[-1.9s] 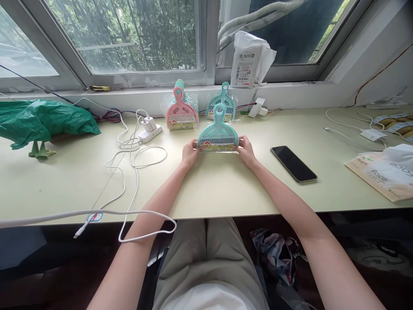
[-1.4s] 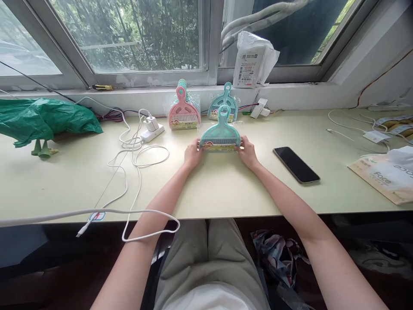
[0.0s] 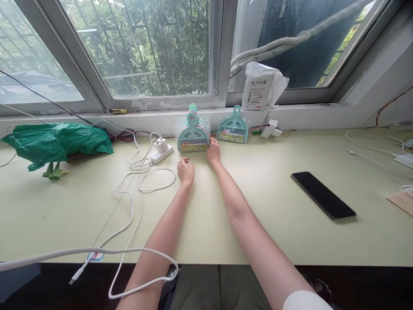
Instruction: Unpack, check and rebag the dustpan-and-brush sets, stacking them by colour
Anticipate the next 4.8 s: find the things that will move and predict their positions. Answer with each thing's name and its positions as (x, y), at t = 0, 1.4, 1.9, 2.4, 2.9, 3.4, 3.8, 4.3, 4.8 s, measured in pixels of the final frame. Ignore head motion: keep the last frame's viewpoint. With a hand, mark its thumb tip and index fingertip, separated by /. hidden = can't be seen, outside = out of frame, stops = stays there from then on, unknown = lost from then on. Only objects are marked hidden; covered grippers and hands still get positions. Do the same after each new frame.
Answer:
teal dustpan: (233, 128) (236, 128) (243, 140) (223, 169) (222, 170) (228, 164) (233, 171) stops
small teal brush with blue bristles: (233, 127) (235, 128) (243, 139) (222, 165) (221, 165) (224, 159) (229, 166) stops
clear plastic bag: (233, 127) (235, 128) (243, 139) (223, 166) (221, 167) (224, 163) (225, 169) (204, 166) (169, 173)
colourful paper label strip: (231, 137) (233, 138) (240, 151) (226, 182) (224, 183) (239, 174) (243, 174) (247, 170) (246, 171)
left hand: (190, 165)/(189, 160) (194, 165)/(197, 165) (201, 167)/(204, 166) (217, 168)/(216, 164) (213, 165)/(210, 164) (214, 166)/(216, 161) (214, 170)/(218, 173) (195, 158)/(198, 157) (151, 168)/(138, 156)
right hand: (208, 147)/(207, 140) (243, 142)/(243, 140) (254, 155)/(255, 150) (241, 175)/(236, 167) (227, 183)/(228, 187) (239, 168)/(239, 166) (240, 169)/(244, 164) (244, 167)/(247, 163) (245, 168)/(247, 163)

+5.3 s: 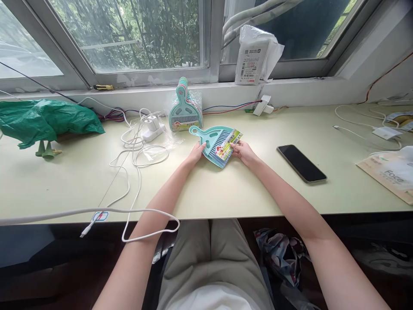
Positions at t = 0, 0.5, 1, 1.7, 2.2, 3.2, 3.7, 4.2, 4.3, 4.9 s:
teal dustpan: (218, 145) (215, 151) (218, 152) (222, 165) (220, 164) (221, 164) (220, 162) stops
small teal brush with blue bristles: (215, 142) (214, 147) (216, 148) (220, 156) (220, 154) (220, 154) (241, 144) (266, 133) stops
colourful paper label strip: (228, 146) (242, 141) (272, 136) stops
left hand: (209, 142)/(209, 142) (206, 143)/(208, 146) (207, 144)/(209, 148) (215, 146)/(215, 154) (214, 145)/(219, 150) (215, 145)/(218, 151) (213, 146)/(216, 150) stops
right hand: (229, 144)/(229, 142) (242, 140)/(243, 147) (260, 134)/(255, 136) (222, 149)/(223, 152) (225, 147)/(224, 152) (226, 148)/(224, 152) (233, 138)/(228, 149) (263, 129)/(248, 139) (265, 128)/(250, 139) (271, 126)/(259, 133)

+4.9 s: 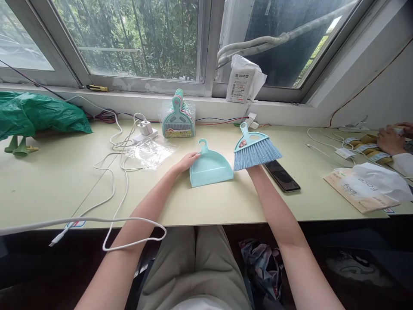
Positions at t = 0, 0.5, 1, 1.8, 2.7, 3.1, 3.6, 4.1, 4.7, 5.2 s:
teal dustpan: (210, 168) (206, 166) (201, 167) (201, 167) (223, 168) stops
small teal brush with blue bristles: (253, 146) (256, 144) (236, 162) (233, 164) (222, 164) stops
left hand: (203, 154)/(204, 159) (198, 154)/(196, 161) (190, 155)/(192, 155) (191, 152)/(189, 156) (210, 166)/(209, 171) (199, 161)/(205, 158) (200, 161)/(207, 161) stops
right hand: (255, 141)/(246, 146) (254, 138)/(244, 145) (238, 153)/(237, 156) (230, 158)/(235, 159) (220, 159)/(222, 158) (216, 162)/(217, 160) (215, 162)/(216, 162) (215, 163)/(216, 162) (215, 163)/(216, 162) (216, 163)/(216, 158)

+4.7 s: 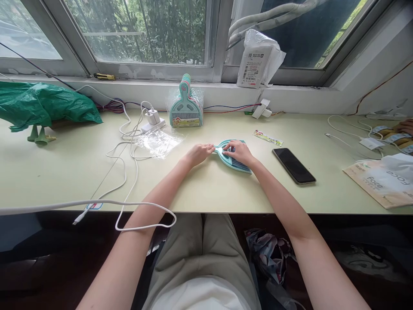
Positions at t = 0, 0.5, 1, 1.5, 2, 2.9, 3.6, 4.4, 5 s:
teal dustpan: (233, 157) (233, 160) (228, 161) (223, 150) (211, 139) (211, 140) (217, 145) stops
small teal brush with blue bristles: (230, 154) (230, 156) (225, 156) (222, 147) (210, 135) (211, 137) (215, 142) stops
colourful paper label strip: (268, 139) (268, 139) (268, 139) (268, 139) (256, 139) (241, 157) (220, 152) stops
left hand: (207, 151)/(215, 151) (207, 149)/(215, 151) (209, 138)/(205, 128) (216, 149)/(217, 145) (204, 143)/(202, 135) (202, 145)/(204, 135) (214, 146)/(213, 142) (212, 152)/(213, 140) (212, 149)/(211, 140)
right hand: (223, 152)/(225, 152) (224, 153)/(225, 148) (223, 150)/(225, 148) (246, 136)/(245, 132) (250, 141)/(249, 141) (242, 155)/(245, 149) (224, 150)/(230, 148) (228, 148)/(231, 144) (232, 151)/(235, 151)

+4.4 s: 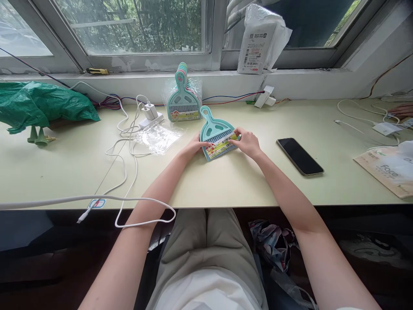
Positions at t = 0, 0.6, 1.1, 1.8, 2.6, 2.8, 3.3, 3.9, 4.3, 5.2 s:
teal dustpan: (217, 137) (217, 136) (218, 137) (217, 137) (217, 136) (215, 131) (216, 129) (220, 127) (217, 131) (217, 131)
small teal brush with blue bristles: (216, 133) (216, 133) (217, 134) (216, 134) (215, 132) (213, 128) (214, 125) (218, 124) (215, 129) (215, 127)
clear plastic bag: (159, 139) (159, 139) (159, 139) (159, 139) (159, 139) (159, 139) (159, 139) (159, 139) (163, 144) (198, 113)
colourful paper label strip: (221, 146) (221, 146) (222, 145) (221, 146) (221, 144) (221, 139) (224, 135) (229, 132) (226, 136) (224, 134)
left hand: (213, 146)/(213, 133) (212, 142)/(211, 133) (213, 145)/(212, 134) (211, 143)/(211, 134) (211, 143)/(209, 133) (210, 140)/(208, 130) (212, 138)/(210, 131) (184, 125)/(183, 119) (179, 136)/(177, 136) (201, 125)/(184, 110)
right hand: (229, 140)/(233, 136) (233, 143)/(237, 143) (234, 142)/(238, 144) (233, 143)/(237, 144) (234, 139)/(241, 134) (236, 128)/(241, 126) (221, 140)/(220, 137) (226, 138)/(225, 135) (224, 140)/(223, 137) (221, 140)/(221, 137)

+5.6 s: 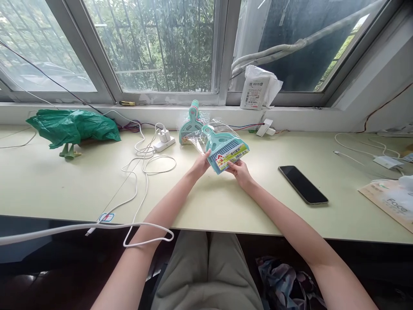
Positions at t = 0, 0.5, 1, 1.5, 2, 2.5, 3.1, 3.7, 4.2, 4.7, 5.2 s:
teal dustpan: (225, 149) (228, 146) (227, 144) (228, 144) (231, 146) (233, 146) (231, 143) (231, 144) (231, 144) (220, 144) (218, 151)
small teal brush with blue bristles: (223, 146) (226, 142) (226, 142) (226, 142) (230, 143) (232, 143) (230, 140) (230, 142) (229, 142) (219, 142) (217, 147)
clear plastic bag: (214, 139) (220, 141) (220, 139) (223, 138) (230, 140) (232, 140) (231, 138) (232, 146) (231, 146) (221, 146) (218, 151)
colourful paper label strip: (232, 156) (234, 153) (233, 153) (233, 153) (235, 159) (236, 159) (236, 155) (235, 154) (234, 154) (223, 152) (220, 156)
left hand: (212, 148)/(216, 150) (224, 159)/(226, 156) (220, 159)/(217, 150) (219, 158)/(216, 149) (222, 161)/(219, 152) (224, 161)/(221, 154) (224, 159)/(219, 150) (224, 156)/(220, 146) (222, 158)/(218, 149) (211, 155)/(209, 146) (208, 157)/(211, 155)
right hand: (227, 161)/(228, 159) (229, 159)/(231, 157) (228, 160)/(230, 158) (229, 160)/(229, 158) (245, 151)/(242, 152) (248, 150)/(244, 152) (237, 156)/(240, 151) (238, 155)/(242, 152) (237, 156)/(239, 153) (239, 157)/(239, 159) (239, 157)/(234, 156)

